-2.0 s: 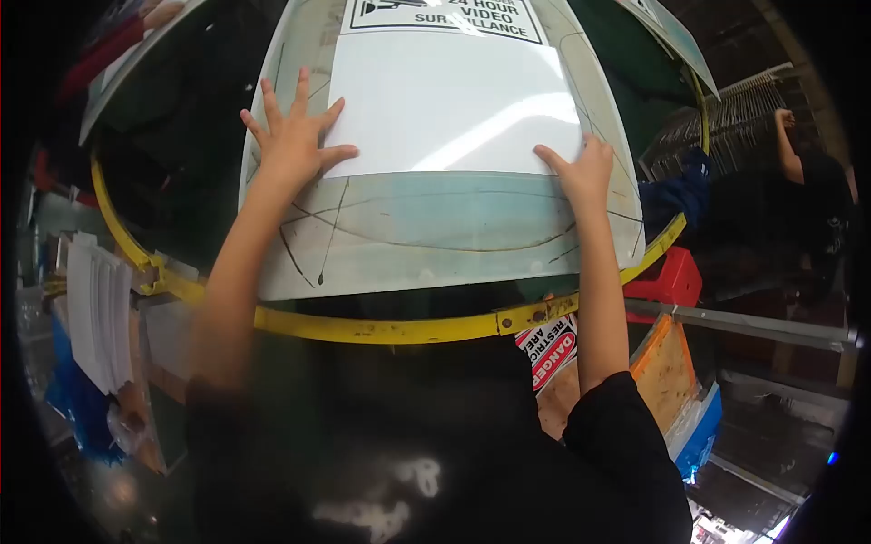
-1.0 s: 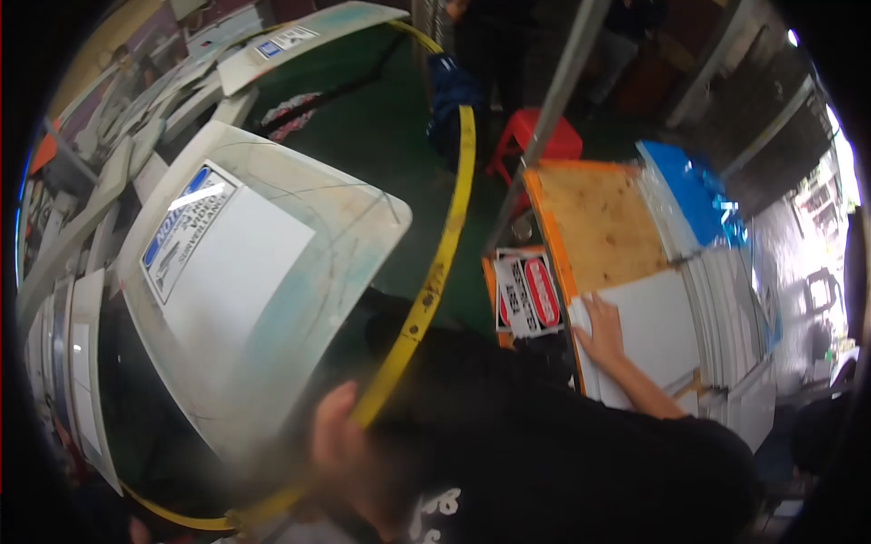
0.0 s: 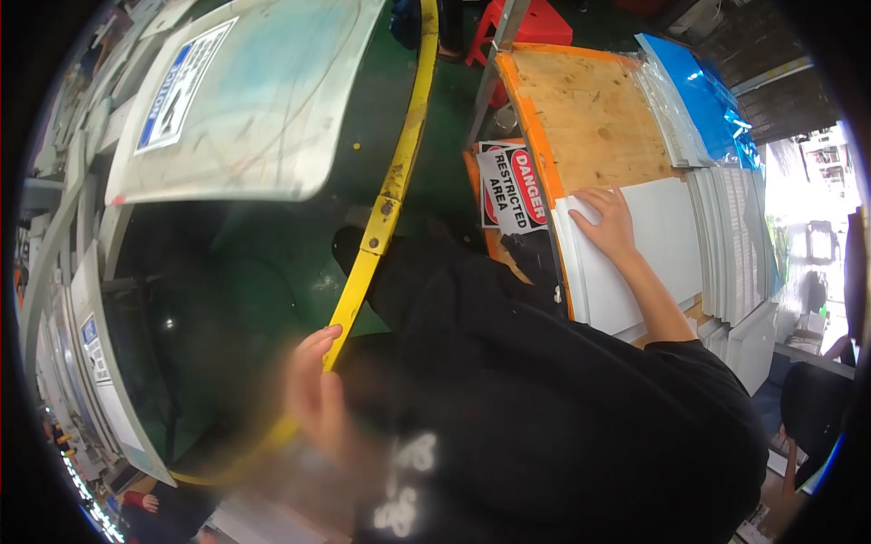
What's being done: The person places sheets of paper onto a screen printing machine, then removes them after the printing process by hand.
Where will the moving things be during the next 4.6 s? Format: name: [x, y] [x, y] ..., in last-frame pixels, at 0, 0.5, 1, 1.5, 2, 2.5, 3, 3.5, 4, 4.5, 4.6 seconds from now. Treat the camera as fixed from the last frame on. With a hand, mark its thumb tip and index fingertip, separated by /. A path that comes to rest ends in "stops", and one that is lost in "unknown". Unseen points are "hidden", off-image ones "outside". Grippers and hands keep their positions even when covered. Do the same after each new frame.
white blank sheet: [642, 250] [627, 246] hidden [81, 342] [147, 264] [156, 261] [165, 250] [181, 234] [193, 223] stops
left hand: [324, 370]/[331, 344] [337, 359]/[340, 330] [444, 277]/[425, 229] [196, 321]/[184, 303] [184, 304]/[154, 302] [193, 309]/[163, 306] [195, 310]/[165, 306] [197, 309]/[163, 304] stops
right hand: [577, 213]/[578, 195] [590, 193]/[594, 189] [243, 102]/[266, 91] [308, 78]/[332, 21] [202, 160]/[203, 102] [206, 169]/[206, 115] [210, 170]/[209, 116] [218, 171]/[217, 118] [216, 176]/[218, 127] [217, 174]/[215, 147] [216, 172]/[216, 147]

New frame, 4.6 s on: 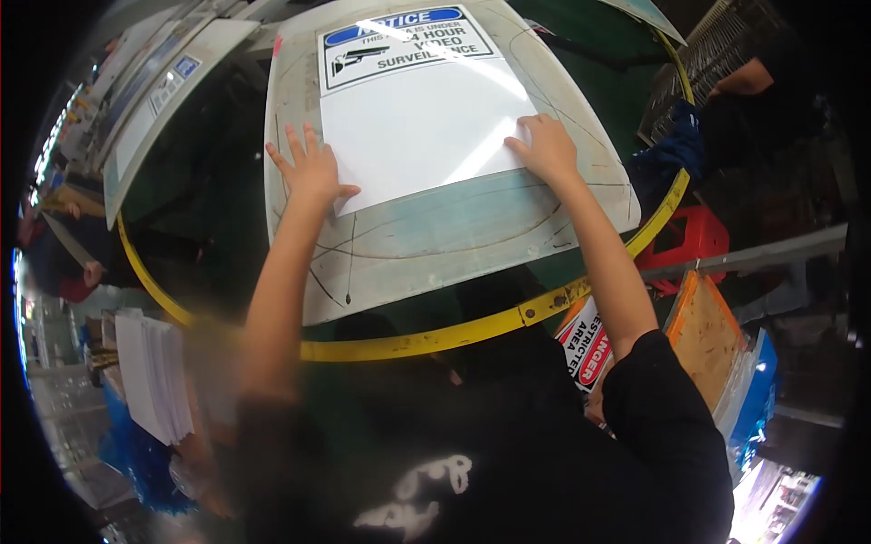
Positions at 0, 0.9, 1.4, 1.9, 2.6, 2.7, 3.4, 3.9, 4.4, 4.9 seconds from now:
white blank sheet: [425, 132] [133, 139] stops
white blank sheet: hidden [668, 474] [665, 465] [688, 322] [444, 114] [428, 119] [417, 129] [425, 132] [425, 137] [448, 136]
left hand: [351, 195]/[324, 146] [550, 399]/[556, 363] [587, 436]/[597, 399] [598, 363]/[600, 334] [374, 179]/[339, 142] [369, 184]/[331, 145] [357, 194]/[325, 160] [357, 197]/[325, 162] [356, 194]/[323, 159] [377, 199]/[349, 148]
right hand: [510, 140]/[524, 121] [647, 423]/[662, 413] [725, 381]/[715, 397] [728, 225]/[719, 177] [567, 136]/[596, 115] [543, 135]/[580, 109] [510, 142]/[549, 109] [509, 146]/[546, 113] [516, 137]/[549, 106] [608, 215]/[618, 175]

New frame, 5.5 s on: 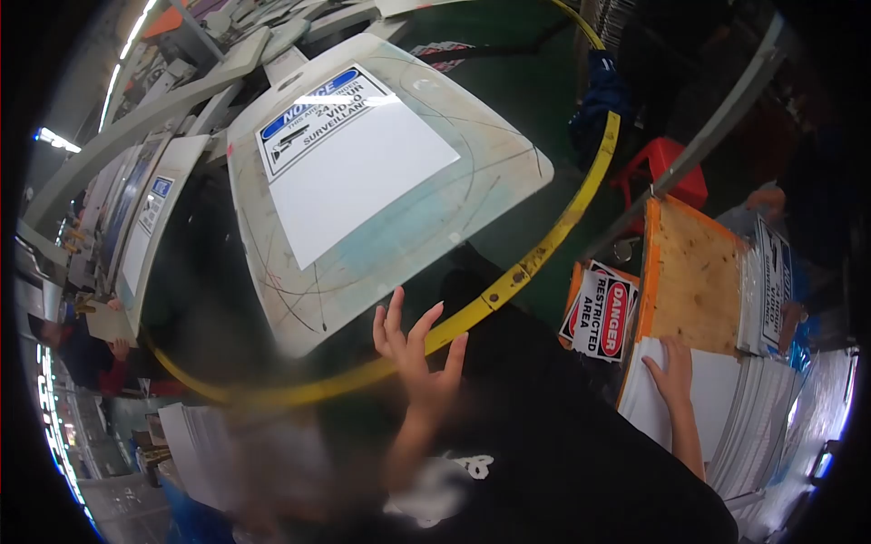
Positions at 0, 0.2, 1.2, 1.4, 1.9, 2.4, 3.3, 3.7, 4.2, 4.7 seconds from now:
white blank sheet: [691, 401] [691, 401] [691, 401] [691, 401] [679, 376] [480, 202] [332, 181] [336, 183] [341, 181] [347, 181]
left hand: [459, 335]/[437, 309] [464, 349]/[445, 324] [480, 361]/[484, 336] [490, 369]/[498, 347] [550, 391]/[558, 356] [475, 315]/[473, 299] [310, 246]/[284, 237] stops
right hand: [648, 363]/[665, 340] [651, 359]/[664, 342] [653, 358]/[662, 342] [657, 350]/[666, 341] [675, 283]/[681, 303] [492, 153]/[517, 76] [413, 154]/[435, 116] [412, 157]/[433, 121] stops

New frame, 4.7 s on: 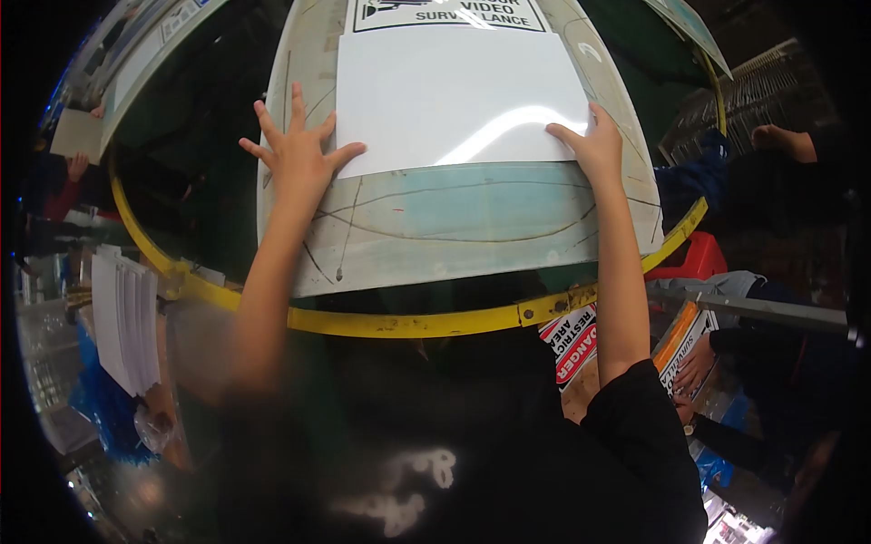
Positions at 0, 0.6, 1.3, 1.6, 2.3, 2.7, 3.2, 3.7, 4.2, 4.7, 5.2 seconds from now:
white blank sheet: hidden hidden hidden hidden [628, 495] [628, 495] [633, 497] outside [646, 451] [574, 379] [578, 372]
left hand: [359, 152]/[331, 119] [360, 152]/[336, 118] [357, 152]/[337, 118] [393, 165]/[380, 112] [541, 441]/[557, 429] [540, 438]/[554, 429] [543, 443]/[565, 438] [603, 506]/[631, 480] [419, 428]/[411, 405] [366, 397]/[358, 370] [379, 392]/[367, 362]
right hand: [549, 128]/[592, 107] [548, 132]/[590, 113] [550, 135]/[575, 125] [631, 197]/[635, 164] [624, 435]/[637, 428] [631, 443]/[645, 437] [668, 432]/[661, 440] outside/[727, 537] [720, 431]/[743, 394] [659, 358]/[638, 342] [657, 355]/[638, 337]

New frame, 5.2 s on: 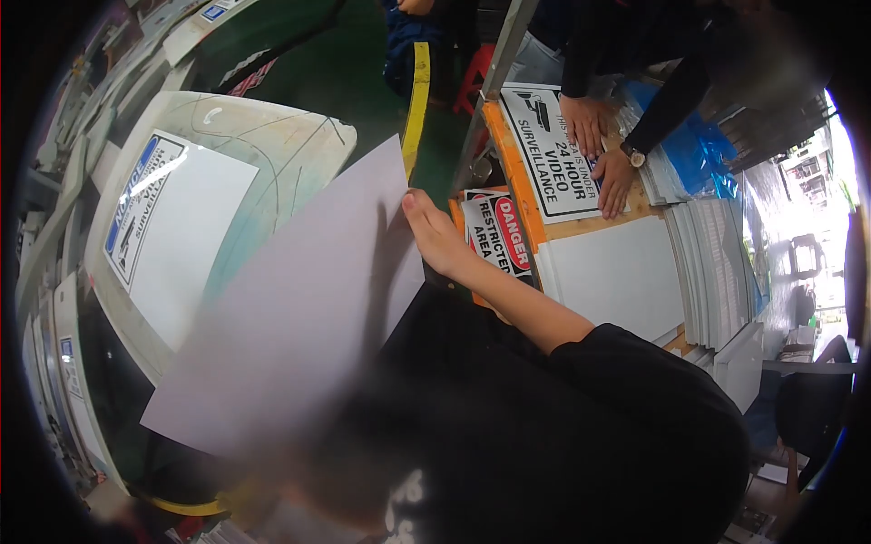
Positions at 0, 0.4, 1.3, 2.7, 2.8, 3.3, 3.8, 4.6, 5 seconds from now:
white blank sheet: [299, 313] [295, 315] [360, 311] [346, 295] [345, 295] [346, 298] [338, 310] [336, 303] [331, 301]
left hand: [270, 442]/[261, 432] [273, 439]/[265, 429] [319, 418]/[314, 407] [331, 409]/[327, 402] [327, 409]/[325, 404] [317, 409]/[322, 406] [320, 407]/[314, 402] [315, 408]/[306, 406] [312, 407]/[303, 402]
right hand: [410, 196]/[402, 203] [407, 201]/[401, 207] [431, 206]/[404, 227] [448, 190]/[424, 193] [444, 198]/[426, 201] [446, 199]/[423, 201] [441, 203]/[422, 213] [430, 204]/[420, 210] [432, 204]/[427, 206]

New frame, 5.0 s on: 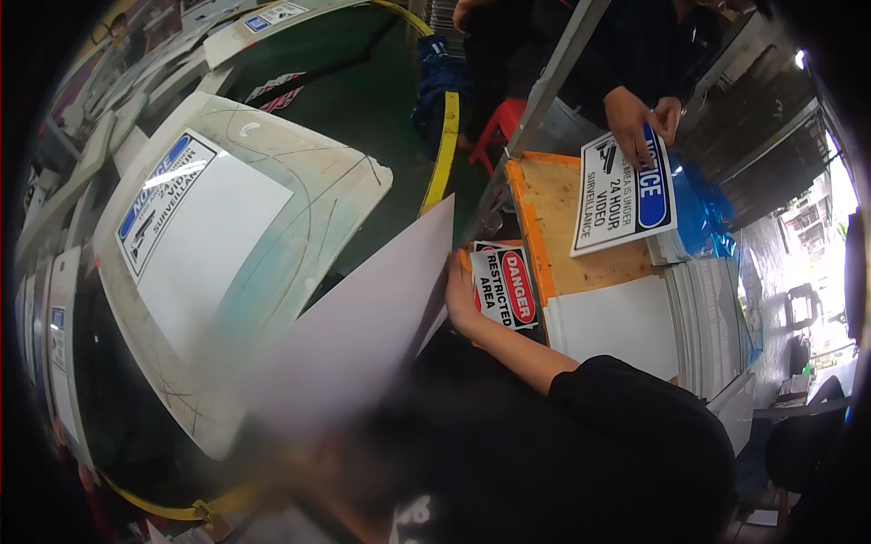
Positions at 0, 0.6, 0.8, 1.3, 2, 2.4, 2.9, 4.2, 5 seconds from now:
white blank sheet: [357, 330] [369, 315] [366, 319] [268, 303] [178, 261] [177, 271] [196, 257] [183, 269] [196, 252]
left hand: [322, 429]/[310, 424] [330, 419]/[322, 413] [338, 420]/[328, 416] [275, 428]/[251, 419] [183, 332]/[155, 321] [187, 340]/[159, 327] unknown
right hand: [456, 252]/[449, 253] [460, 248]/[451, 251] [459, 267]/[451, 266] [441, 241]/[446, 222] [255, 192]/[274, 148] [239, 205]/[256, 159] [239, 208]/[257, 162] [256, 217]/[268, 174] [566, 322]/[572, 286]

